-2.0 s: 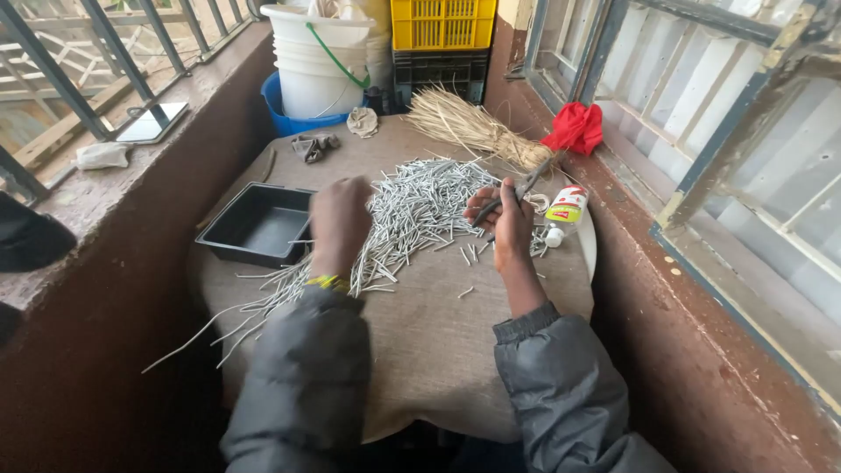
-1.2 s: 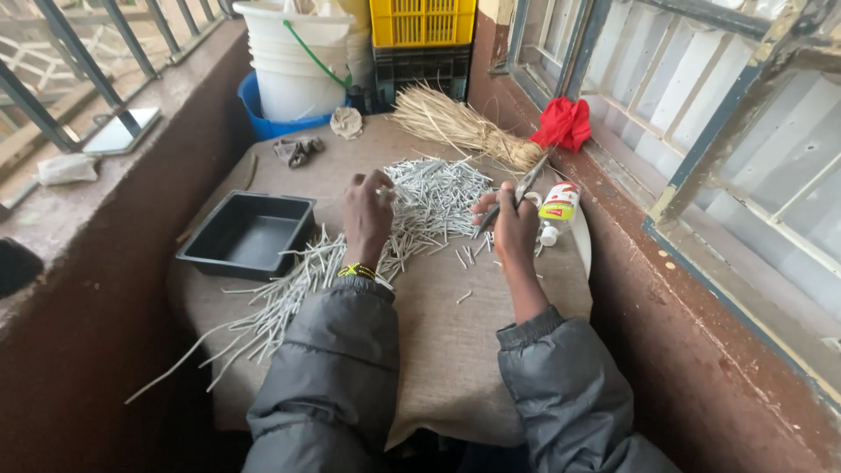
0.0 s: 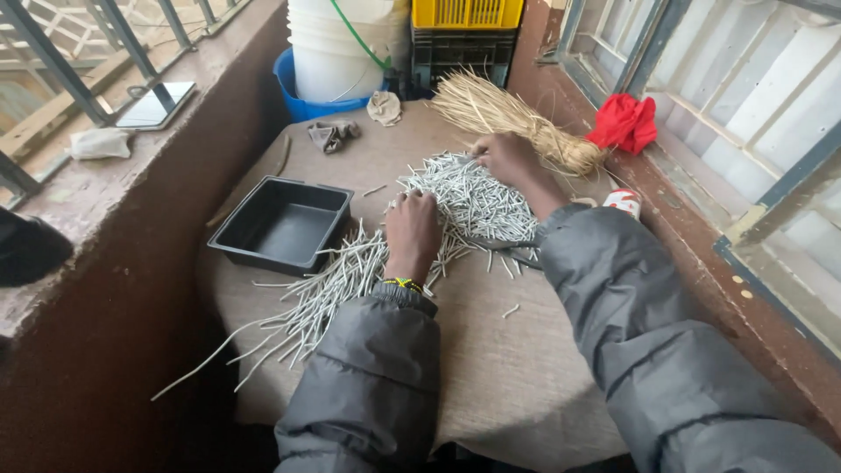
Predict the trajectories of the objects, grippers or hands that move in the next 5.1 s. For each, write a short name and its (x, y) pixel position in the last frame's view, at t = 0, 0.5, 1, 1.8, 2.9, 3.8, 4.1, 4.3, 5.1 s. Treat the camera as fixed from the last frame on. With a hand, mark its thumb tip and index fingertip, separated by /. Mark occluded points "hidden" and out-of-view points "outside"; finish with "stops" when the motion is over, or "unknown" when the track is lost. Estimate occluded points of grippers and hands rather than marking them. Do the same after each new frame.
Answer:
long white cord: (463, 168) (486, 129) (487, 144) (463, 192) (455, 184) (465, 205) (470, 205) (474, 205) (488, 204)
left hand: (430, 222)/(428, 213) (425, 216)/(429, 208) (443, 189)/(446, 182) (446, 167)/(450, 174) (457, 193)/(452, 202) (430, 184)/(445, 208) (475, 196)/(465, 229) (488, 209)/(466, 237) (461, 192)/(475, 235)
right hand: (478, 165)/(472, 161) (497, 121)/(500, 110) (493, 147)/(493, 137) (493, 242)/(491, 229) (453, 172)/(454, 200) (502, 158)/(488, 193) (470, 180)/(482, 217) (470, 172)/(475, 210) (530, 144)/(532, 184)

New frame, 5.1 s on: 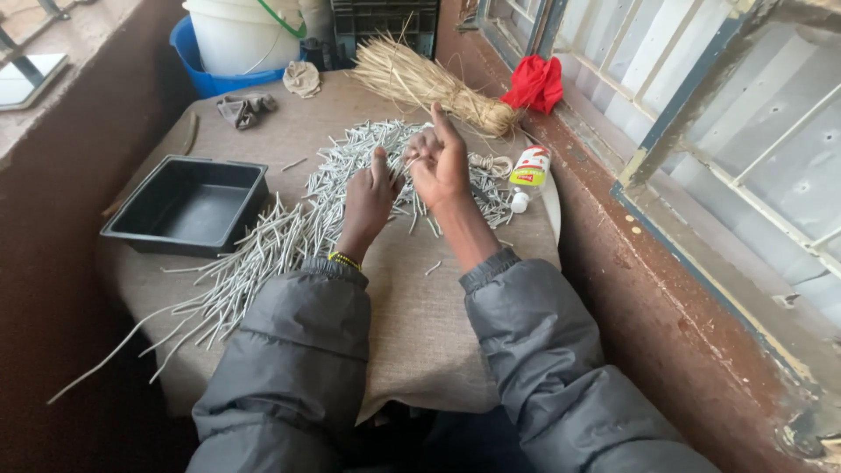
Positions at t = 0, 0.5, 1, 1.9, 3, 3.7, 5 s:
long white cord: (405, 164) (403, 170) (404, 168) (376, 156) (399, 134) (411, 119) (456, 122)
left hand: (379, 155)/(399, 199) (403, 157)/(403, 200) (389, 150)/(402, 198) (351, 139)/(385, 180) (406, 163)/(399, 199) (416, 165)/(413, 201) (408, 157)/(417, 199)
right hand: (434, 99)/(440, 139) (427, 106)/(429, 149) (451, 105)/(427, 131) (386, 132)/(375, 148) (401, 128)/(388, 131) (405, 112)/(394, 123) (465, 101)/(455, 132)

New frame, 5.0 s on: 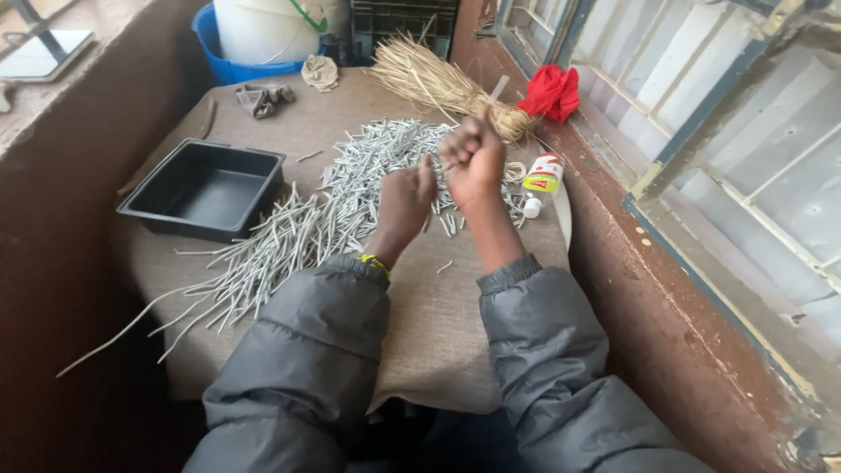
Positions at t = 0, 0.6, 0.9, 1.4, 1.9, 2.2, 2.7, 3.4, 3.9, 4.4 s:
long white cord: (478, 124) (419, 116) (430, 118) (443, 181) (455, 146) (466, 133) (467, 130) (442, 136) (447, 125) (412, 126)
left hand: (429, 155)/(434, 198) (332, 144)/(372, 163) (405, 155)/(406, 187) (415, 188)/(407, 174) (428, 184)/(430, 200) (430, 175)/(423, 218) (402, 166)/(419, 209) (398, 158)/(391, 178) (343, 141)/(366, 168) (410, 171)/(409, 189)
right hand: (489, 104)/(477, 134) (424, 115)/(401, 112) (425, 119)/(404, 122) (492, 109)/(482, 92) (472, 110)/(446, 103) (485, 106)/(458, 96) (485, 113)/(463, 144) (436, 123)/(432, 129) (456, 109)/(438, 103) (416, 128)/(398, 156)

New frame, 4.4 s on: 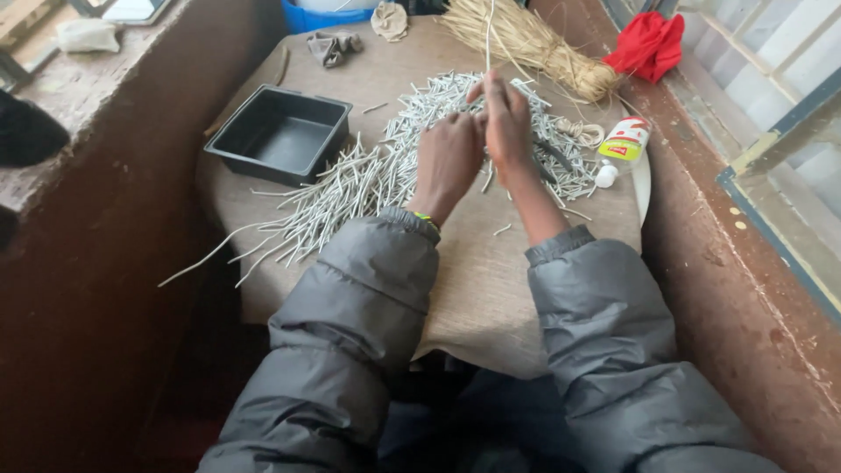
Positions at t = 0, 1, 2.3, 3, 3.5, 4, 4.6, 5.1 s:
long white cord: (488, 72) (524, 62) (559, 29) (538, 40) (527, 36) (478, 67) (460, 63) (434, 73)
left hand: (479, 122)/(476, 142) (496, 137)/(480, 171) (494, 111)/(498, 151) (493, 120)/(480, 160) (482, 116)/(488, 161) (478, 125)/(466, 162) (478, 136)/(468, 156) (475, 148)/(464, 166)
right hand: (491, 73)/(470, 103) (523, 57)/(501, 81) (551, 28)/(525, 20) (536, 37)/(507, 39) (517, 45)/(494, 43) (476, 73)/(466, 78) (462, 68)/(454, 72) (439, 87)/(430, 107)

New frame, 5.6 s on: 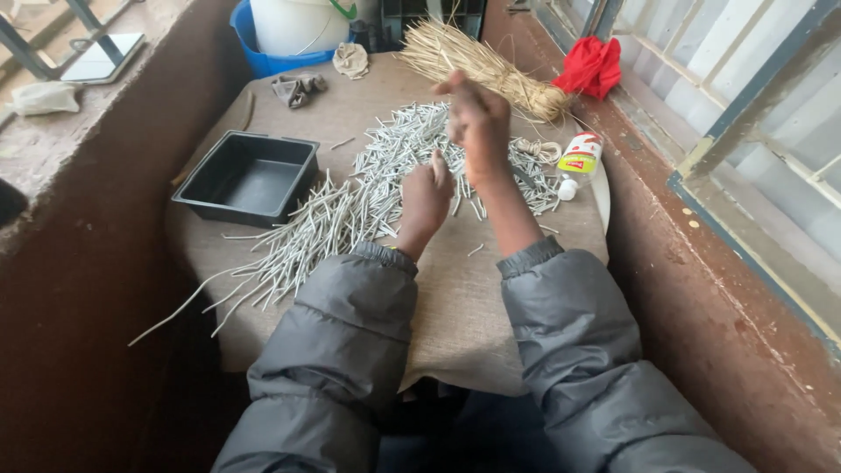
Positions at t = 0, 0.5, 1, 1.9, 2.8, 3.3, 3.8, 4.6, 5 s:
long white cord: (447, 84) (434, 91) (471, 100) (482, 83) (444, 86) (465, 80) (431, 97) (468, 77) (464, 77)
left hand: (440, 152)/(449, 196) (446, 164)/(450, 209) (447, 152)/(450, 189) (430, 155)/(448, 198) (395, 141)/(430, 174) (456, 155)/(445, 173) (410, 143)/(405, 164) (433, 163)/(431, 203) (450, 168)/(438, 211)
right hand: (455, 77)/(435, 101) (434, 102)/(428, 124) (480, 78)/(476, 128) (485, 77)/(481, 122) (440, 87)/(417, 89) (462, 86)/(440, 92) (432, 105)/(409, 106) (470, 76)/(449, 88) (463, 82)/(463, 126)

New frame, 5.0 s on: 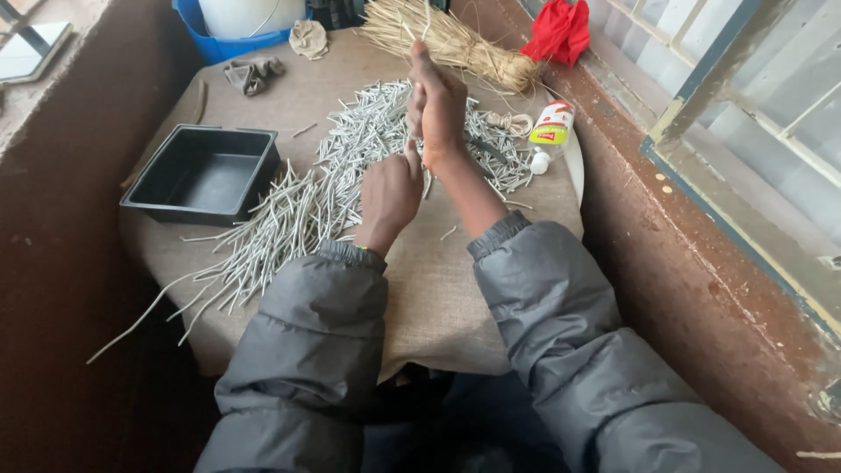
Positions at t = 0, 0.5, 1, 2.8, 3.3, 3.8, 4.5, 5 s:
long white cord: (419, 46) (418, 44) (448, 41) (453, 63) (357, 48) (377, 72) (393, 68) (380, 70)
left hand: (415, 145)/(407, 192) (406, 138)/(419, 188) (407, 139)/(410, 182) (432, 146)/(439, 199) (372, 124)/(398, 172) (387, 135)/(393, 165) (404, 146)/(394, 185) (396, 157)/(392, 190)
right hand: (416, 51)/(421, 99) (417, 46)/(413, 87) (451, 44)/(438, 86) unknown

